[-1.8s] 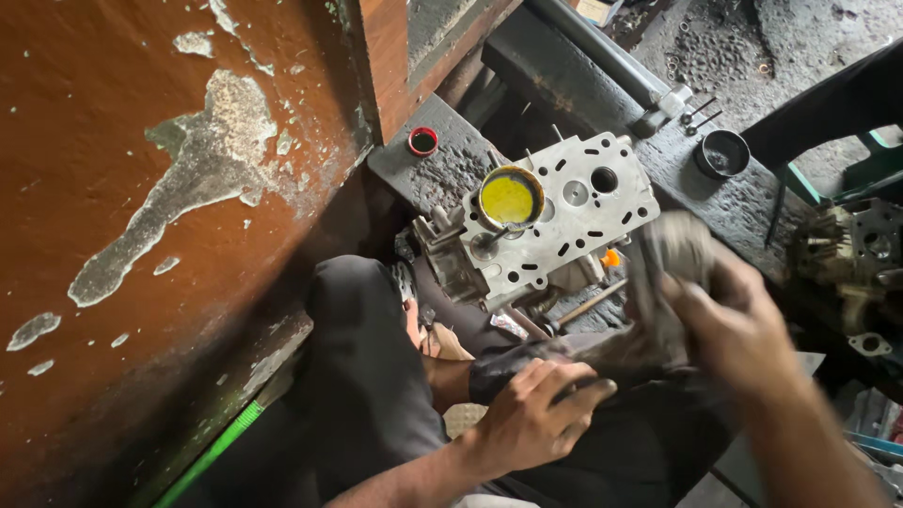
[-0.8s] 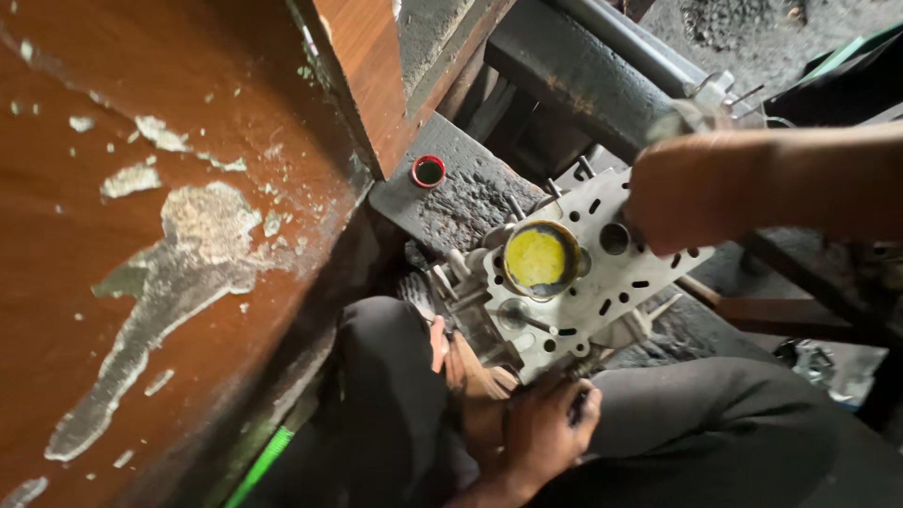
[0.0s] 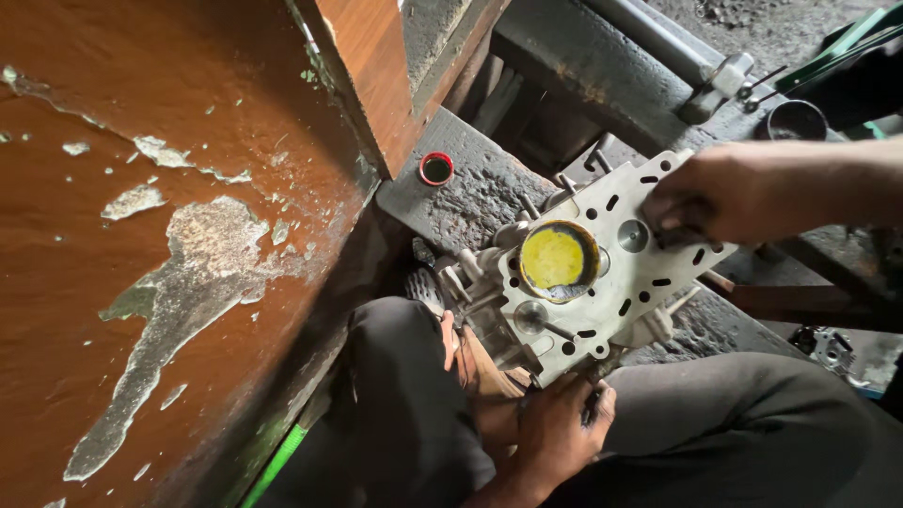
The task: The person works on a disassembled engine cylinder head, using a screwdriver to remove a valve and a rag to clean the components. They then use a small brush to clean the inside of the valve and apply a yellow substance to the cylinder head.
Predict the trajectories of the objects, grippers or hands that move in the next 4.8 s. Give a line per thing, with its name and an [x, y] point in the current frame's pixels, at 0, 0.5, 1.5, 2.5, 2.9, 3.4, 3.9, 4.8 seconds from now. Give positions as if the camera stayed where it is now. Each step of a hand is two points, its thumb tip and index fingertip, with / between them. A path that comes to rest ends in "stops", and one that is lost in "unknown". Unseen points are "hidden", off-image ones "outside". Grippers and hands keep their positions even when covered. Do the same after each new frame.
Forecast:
dirty grey rag: [680, 226] [676, 218] [527, 460] [540, 507] [623, 476] [742, 343] [739, 267] [649, 432]
left hand: [612, 395]/[600, 391] [610, 391]/[596, 388] [491, 412]/[493, 393] [506, 488]/[528, 423] [599, 471]/[592, 425] [631, 474]/[626, 431] [612, 441]/[605, 413] [595, 460]/[599, 435]
right hand: [680, 222]/[666, 218] [668, 216]/[680, 208] outside/[581, 478] [573, 497]/[555, 473] [645, 487]/[623, 458] [701, 225]/[676, 235] [644, 227]/[664, 233] [728, 418]/[713, 429]

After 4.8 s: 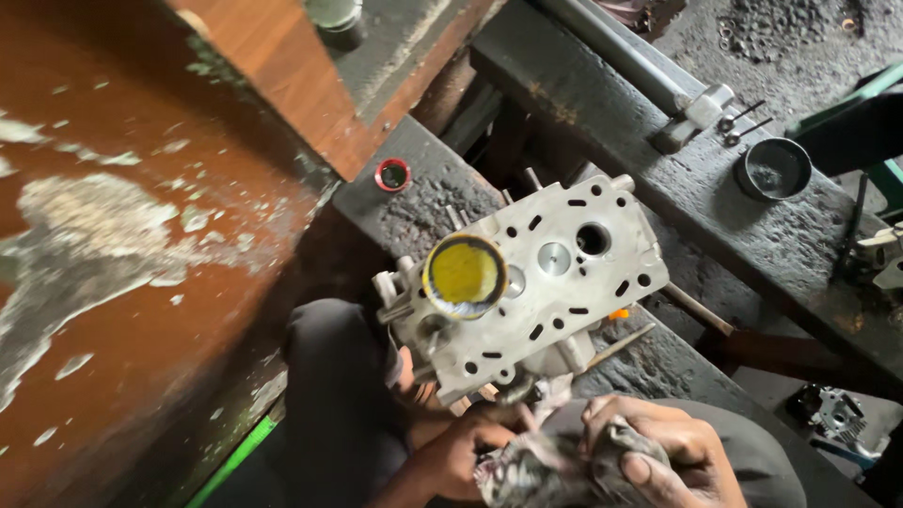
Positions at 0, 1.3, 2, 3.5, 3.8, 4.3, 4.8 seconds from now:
dirty grey rag: [564, 468] [591, 415] [565, 448] [593, 457] stops
steel engine valve: [430, 336] [430, 336] [430, 336] [351, 333] [242, 361] [246, 363] [273, 356]
left hand: [520, 491]/[530, 465] [536, 448]/[530, 427] [534, 447]/[521, 425] [353, 366]/[347, 349] [192, 395]/[200, 371] [195, 394]/[210, 365] [220, 385]/[239, 357]
right hand: [632, 463]/[625, 473] [573, 445]/[557, 429] [593, 487]/[593, 463] [492, 374]/[504, 326] [448, 368]/[449, 335] [454, 356]/[445, 332] [454, 358]/[435, 334]

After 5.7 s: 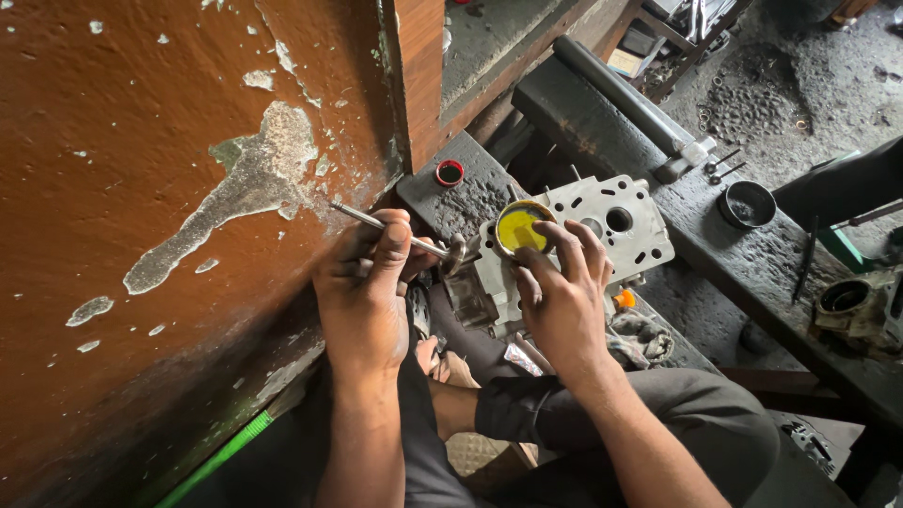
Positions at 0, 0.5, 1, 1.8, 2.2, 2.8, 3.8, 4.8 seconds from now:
steel engine valve: [409, 237] [410, 236] [412, 231] [498, 306] [491, 315] [505, 328] [497, 320] [502, 326]
left hand: [399, 229]/[403, 222] [405, 227]/[409, 218] [413, 228]/[401, 202] [500, 316]/[501, 294] [488, 311]/[492, 298] [508, 323]/[515, 316] [504, 318]/[505, 307] [514, 329]/[508, 315]
right hand: [520, 275]/[521, 250] [504, 282]/[525, 251] [518, 300]/[514, 256] [518, 406]/[569, 303] [536, 382]/[528, 343] [534, 361]/[580, 310] [537, 349]/[560, 304] [534, 348]/[521, 342]

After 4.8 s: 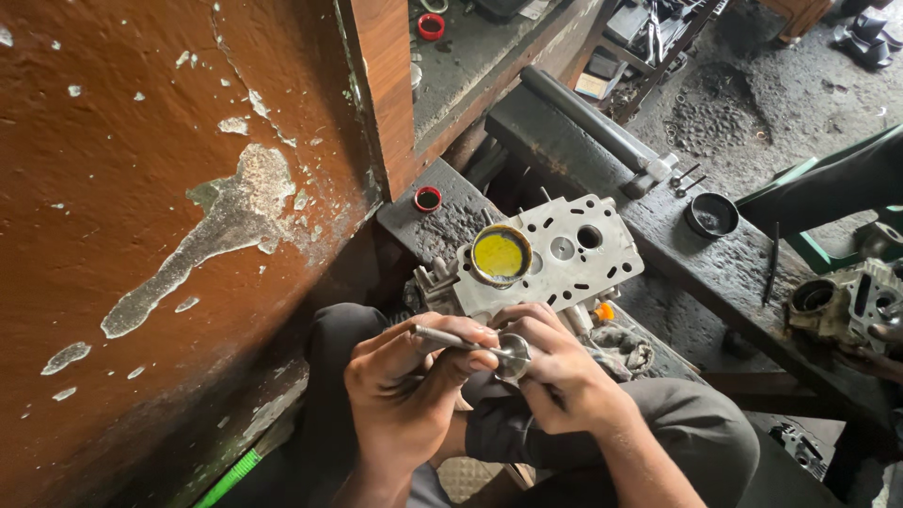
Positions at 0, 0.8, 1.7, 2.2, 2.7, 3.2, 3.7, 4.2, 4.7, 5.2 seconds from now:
steel engine valve: [477, 347] [482, 344] [479, 338] [473, 335] [471, 339] [455, 335] [271, 337] [240, 392] [247, 390] [246, 397]
left hand: [487, 350]/[480, 337] [496, 354]/[483, 343] [495, 343]/[479, 335] [488, 338]/[471, 333] [487, 337]/[468, 335] [473, 330]/[454, 330] [290, 319]/[263, 328] [264, 373]/[230, 373] [279, 374]/[235, 379] [288, 383]/[236, 384]
right hand: [512, 366]/[494, 362] [517, 371]/[536, 323] [517, 367]/[506, 347] [511, 371]/[499, 349] [519, 375]/[518, 331] [525, 378]/[494, 363] [529, 319]/[489, 267] [463, 185]/[437, 190] [423, 190]/[460, 174] [414, 194]/[458, 168]

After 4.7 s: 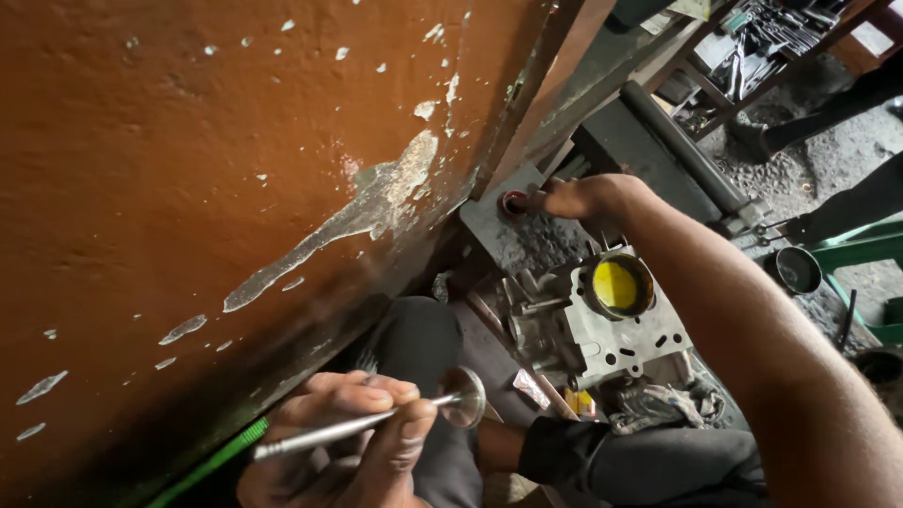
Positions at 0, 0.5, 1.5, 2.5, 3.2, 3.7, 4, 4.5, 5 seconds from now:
steel engine valve: [388, 416] [388, 425] [510, 351] [629, 401] [616, 394] [601, 388] [598, 384] [595, 382] [604, 392]
left hand: [421, 403]/[377, 401] [431, 416]/[381, 409] [520, 354]/[504, 337] [635, 405]/[639, 394] [633, 405]/[613, 380] [593, 389]/[615, 381] [594, 388]/[607, 375] [592, 380]/[599, 371] [608, 397]/[605, 382]
right hand: [516, 199]/[547, 186] [507, 201]/[547, 180] [719, 359]/[652, 311] [708, 420]/[692, 412] [691, 412]/[658, 397] [698, 418]/[639, 390] [686, 419]/[631, 351] [622, 435]/[595, 382] [677, 454]/[639, 395]

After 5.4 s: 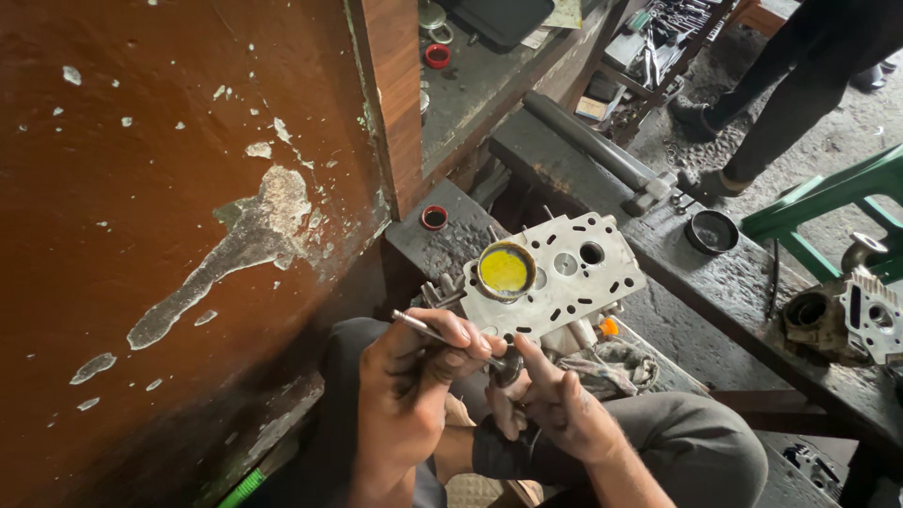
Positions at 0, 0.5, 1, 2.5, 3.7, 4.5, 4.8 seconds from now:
dirty grey rag: [612, 373] [612, 373] [612, 373] [583, 369] [582, 372] [624, 372] [624, 372]
steel engine valve: [463, 346] [460, 343] [460, 348] [422, 328] [431, 340] [520, 408] [529, 390]
left hand: [464, 351]/[461, 341] [463, 344]/[457, 337] [462, 349]/[455, 340] [428, 332]/[413, 307] [439, 338]/[421, 317] [520, 409]/[531, 410] [506, 433]/[538, 407]
right hand: [579, 378]/[515, 337] [558, 394]/[515, 369] [573, 399]/[527, 355] [591, 366]/[596, 364] [593, 381]/[607, 352] [592, 432]/[555, 362] [554, 386]/[565, 334]

